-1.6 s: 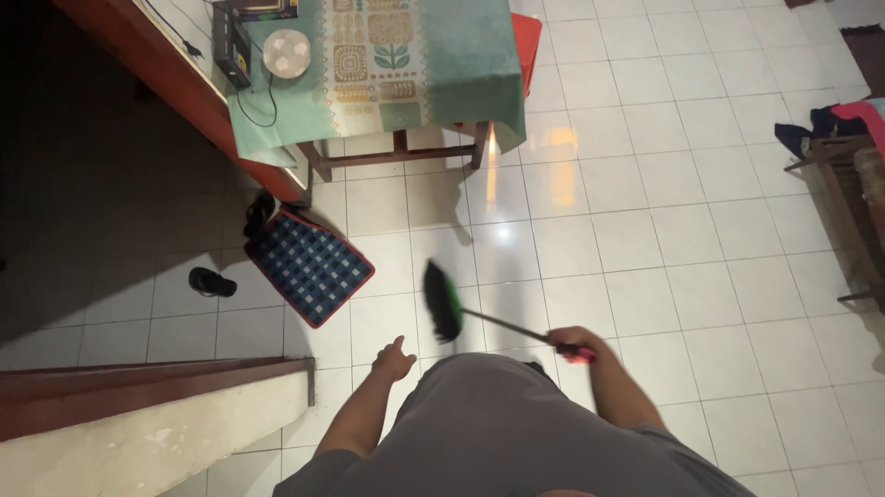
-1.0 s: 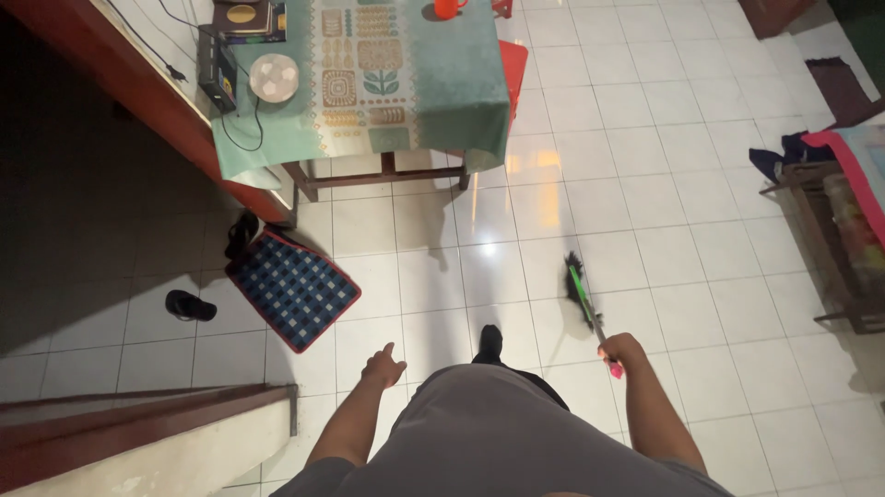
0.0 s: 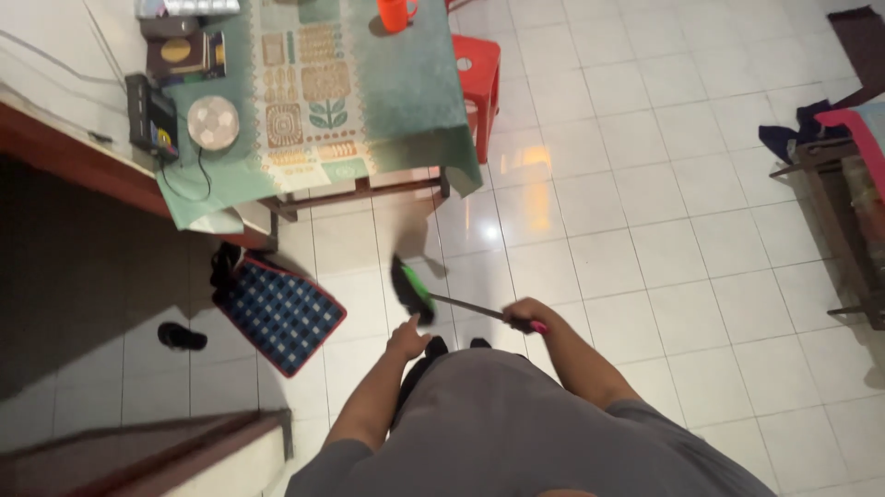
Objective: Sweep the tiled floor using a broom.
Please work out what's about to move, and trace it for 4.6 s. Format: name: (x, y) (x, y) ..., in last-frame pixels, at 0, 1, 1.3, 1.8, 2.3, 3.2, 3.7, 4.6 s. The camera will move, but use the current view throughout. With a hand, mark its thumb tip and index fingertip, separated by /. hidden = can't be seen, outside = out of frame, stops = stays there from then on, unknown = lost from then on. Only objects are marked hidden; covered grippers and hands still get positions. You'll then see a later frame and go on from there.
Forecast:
green and black broom with pink handle tip: (459, 304) (496, 278) (494, 280) (613, 251) (637, 230) (604, 261) (721, 231) (717, 253)
left hand: (432, 336)/(416, 311) (429, 319)/(415, 299) (472, 296)/(457, 274) (516, 280)/(498, 261) (509, 284)/(490, 265) (546, 281)/(528, 261) (616, 268)/(594, 248) (639, 285)/(615, 264)
right hand: (501, 319)/(504, 321) (549, 302)/(542, 299) (557, 297)/(549, 295) (659, 276)/(655, 277) (646, 263)/(646, 267) (660, 283)/(648, 275) (763, 258)/(758, 259) (782, 270)/(764, 267)

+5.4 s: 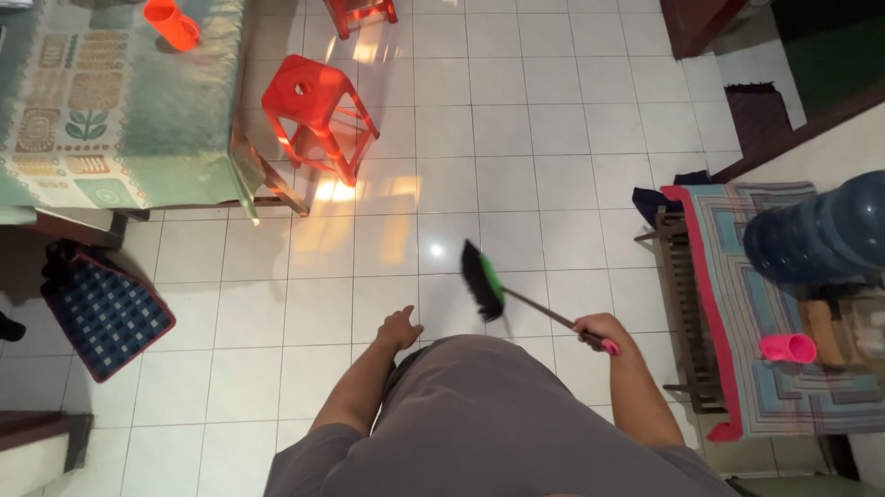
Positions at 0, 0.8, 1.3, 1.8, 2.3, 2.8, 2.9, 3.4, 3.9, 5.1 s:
green and black broom with pink handle tip: (531, 302) (567, 273) (514, 338) (626, 313) (660, 256) (654, 288) (649, 299) (587, 332) (553, 288) (629, 191)
left hand: (423, 327)/(411, 304) (436, 342)/(419, 320) (449, 360)/(436, 339) (492, 342)/(473, 323) (539, 345)/(516, 328) (536, 335)/(514, 316) (535, 332)/(514, 313) (518, 357)/(497, 338) (487, 366)/(465, 349) (502, 269)/(481, 257)
right hand: (574, 326)/(573, 329) (589, 332)/(582, 328) (579, 362)/(572, 363) (683, 336)/(674, 335) (657, 307)/(652, 303) (685, 310)/(682, 317) (692, 321)/(690, 328) (625, 354)/(613, 352) (598, 317)/(579, 311) (631, 226)/(626, 222)

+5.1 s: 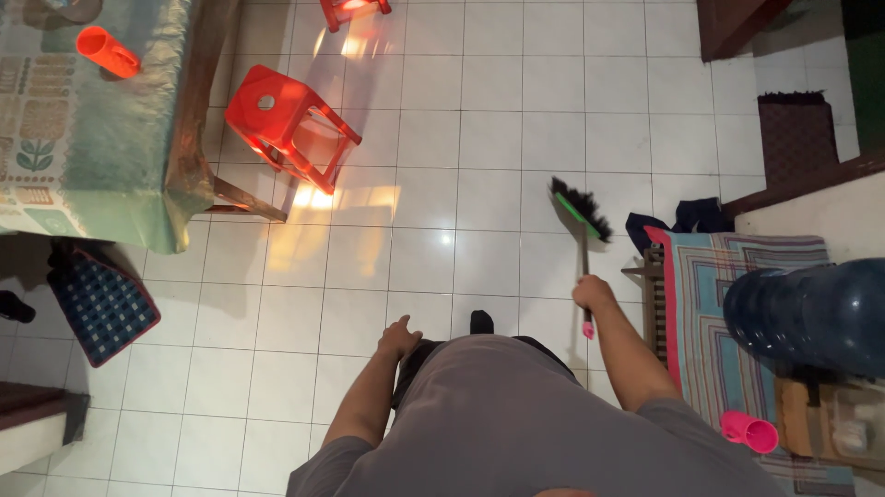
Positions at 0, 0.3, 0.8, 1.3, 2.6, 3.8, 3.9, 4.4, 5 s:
green and black broom with pink handle tip: (584, 248) (507, 243) (372, 258) (436, 268) (322, 246) (421, 236) (421, 234) (337, 189) (252, 157)
red plastic stool: (290, 126) (290, 126) (290, 126) (290, 126) (290, 126) (290, 126) (290, 126) (290, 126) (255, 108)
left hand: (421, 333)/(406, 313) (420, 316)/(406, 296) (367, 304)/(357, 282) (326, 308)/(318, 288) (304, 273)/(298, 253) (240, 260)/(240, 241) (240, 261)/(240, 243) (261, 239)/(260, 221) (232, 228)/(228, 211)
right hand: (579, 290)/(578, 281) (527, 286)/(514, 276) (416, 291)/(407, 280) (455, 303)/(454, 291) (355, 269)/(351, 263) (407, 269)/(406, 275) (407, 269)/(405, 275) (348, 226)/(351, 228) (269, 193)/(277, 183)

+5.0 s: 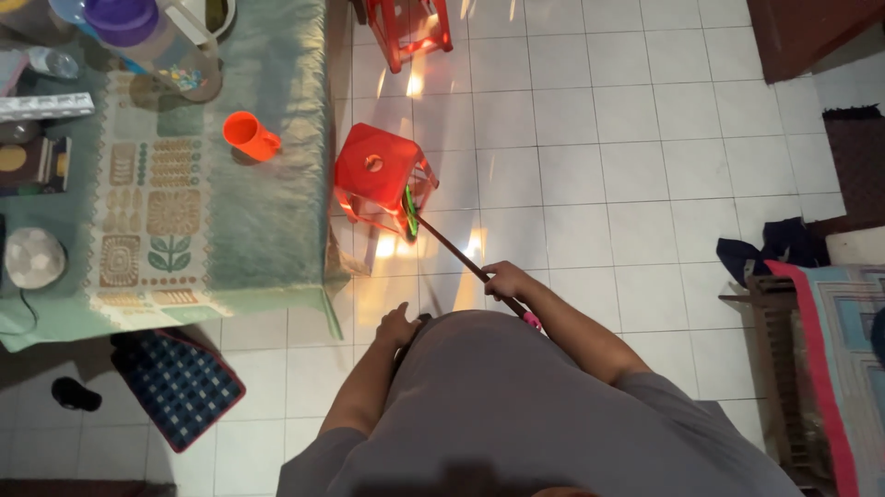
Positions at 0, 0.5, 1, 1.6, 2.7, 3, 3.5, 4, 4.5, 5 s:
green and black broom with pink handle tip: (456, 251) (377, 250) (432, 288) (448, 294) (580, 251) (502, 228) (461, 231) (530, 218) (506, 179) (439, 156)
red plastic stool: (383, 177) (340, 189) (354, 196) stops
left hand: (422, 322)/(405, 301) (379, 319)/(366, 297) (389, 308)/(379, 286) (421, 309)/(411, 286) (462, 300)/(448, 276) (446, 281)/(435, 257) (398, 265)/(388, 244) (396, 253)/(387, 233) (405, 234)/(395, 216) (424, 201)/(410, 186)
right hand: (487, 290)/(480, 274) (411, 286)/(402, 266) (487, 321)/(477, 307) (494, 317)/(488, 306) (580, 287)/(582, 291) (531, 262)/(524, 256) (484, 262)/(482, 263) (531, 255)/(534, 260) (515, 215)/(515, 217) (474, 182)/(468, 176)

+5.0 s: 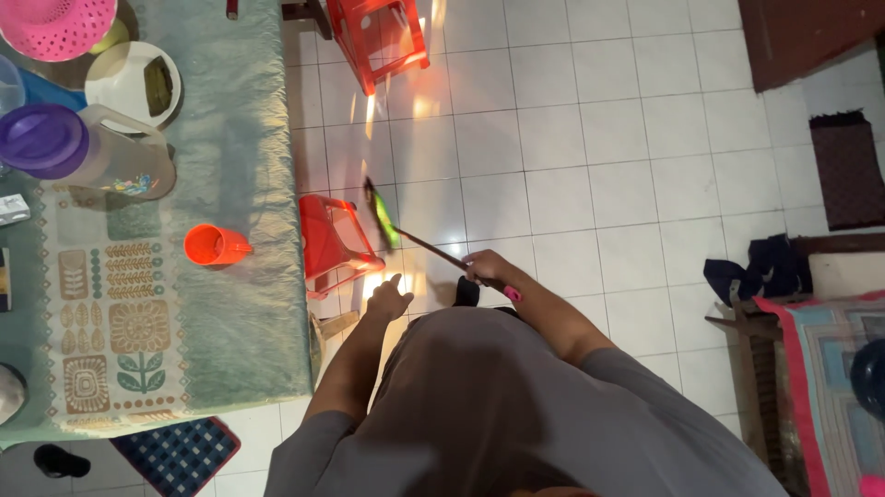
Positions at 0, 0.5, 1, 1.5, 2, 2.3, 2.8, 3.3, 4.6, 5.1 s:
green and black broom with pink handle tip: (427, 246) (539, 224) (557, 201) (397, 187) (452, 170) (488, 153) (449, 126) (375, 110) (487, 10) outside
red plastic stool: (376, 36) (376, 36) (376, 36) (376, 36) (376, 36) (376, 36) (376, 36) (376, 36) (376, 36) outside
left hand: (414, 295)/(397, 274) (427, 275)/(412, 255) (427, 272)/(413, 252) (383, 234)/(371, 214) (361, 226)/(351, 206) (359, 220)/(349, 198) (369, 191)/(359, 174) (383, 171)/(369, 156) (407, 102)/(397, 86) (370, 67)/(360, 55)
right hand: (467, 277)/(460, 263) (565, 262)/(565, 261) (556, 244)/(556, 245) (440, 215)/(436, 205) (473, 209)/(474, 204) (499, 190)/(500, 195) (472, 173)/(464, 170) (425, 138)/(415, 138) (495, 55)/(498, 49) (456, 33)/(449, 24)

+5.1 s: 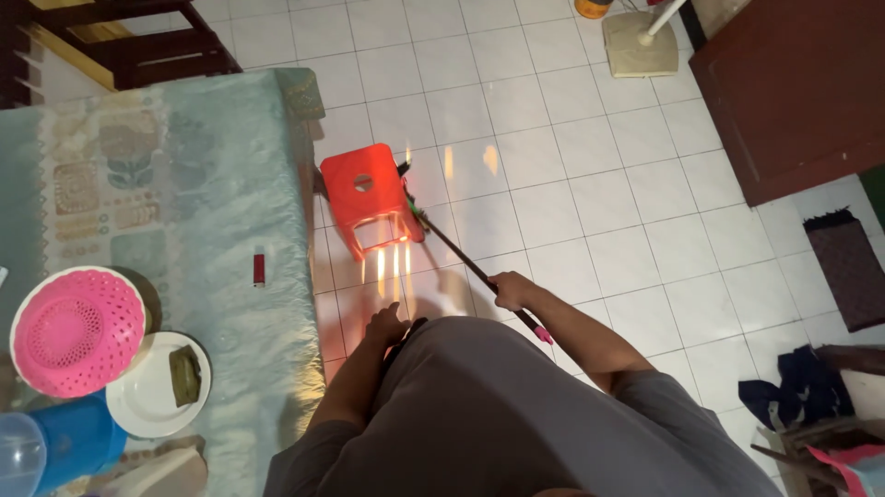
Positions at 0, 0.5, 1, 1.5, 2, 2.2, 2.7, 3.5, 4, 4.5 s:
green and black broom with pink handle tip: (459, 253) (409, 292) (472, 302) (407, 269) (392, 285) (398, 281) (506, 259) (407, 235) (476, 197) (473, 149)
red plastic stool: (369, 197) (343, 235) (339, 242) (339, 258) (332, 266) (337, 271) stops
left hand: (411, 323)/(396, 301) (403, 310)/(391, 287) (390, 311)/(378, 290) (388, 304)/(375, 282) (386, 304)/(372, 281) (384, 305)/(374, 288) (382, 306)/(368, 285) (383, 287)/(369, 269) (404, 227)/(388, 212) (418, 213)/(404, 199)
right hand: (501, 299)/(489, 279) (461, 325)/(451, 313) (535, 330)/(517, 315) (452, 317)/(448, 291) (436, 315)/(437, 299) (453, 309)/(448, 296) (510, 301)/(512, 305) (450, 263)/(447, 255) (508, 219)/(510, 220) (490, 177)/(492, 181)

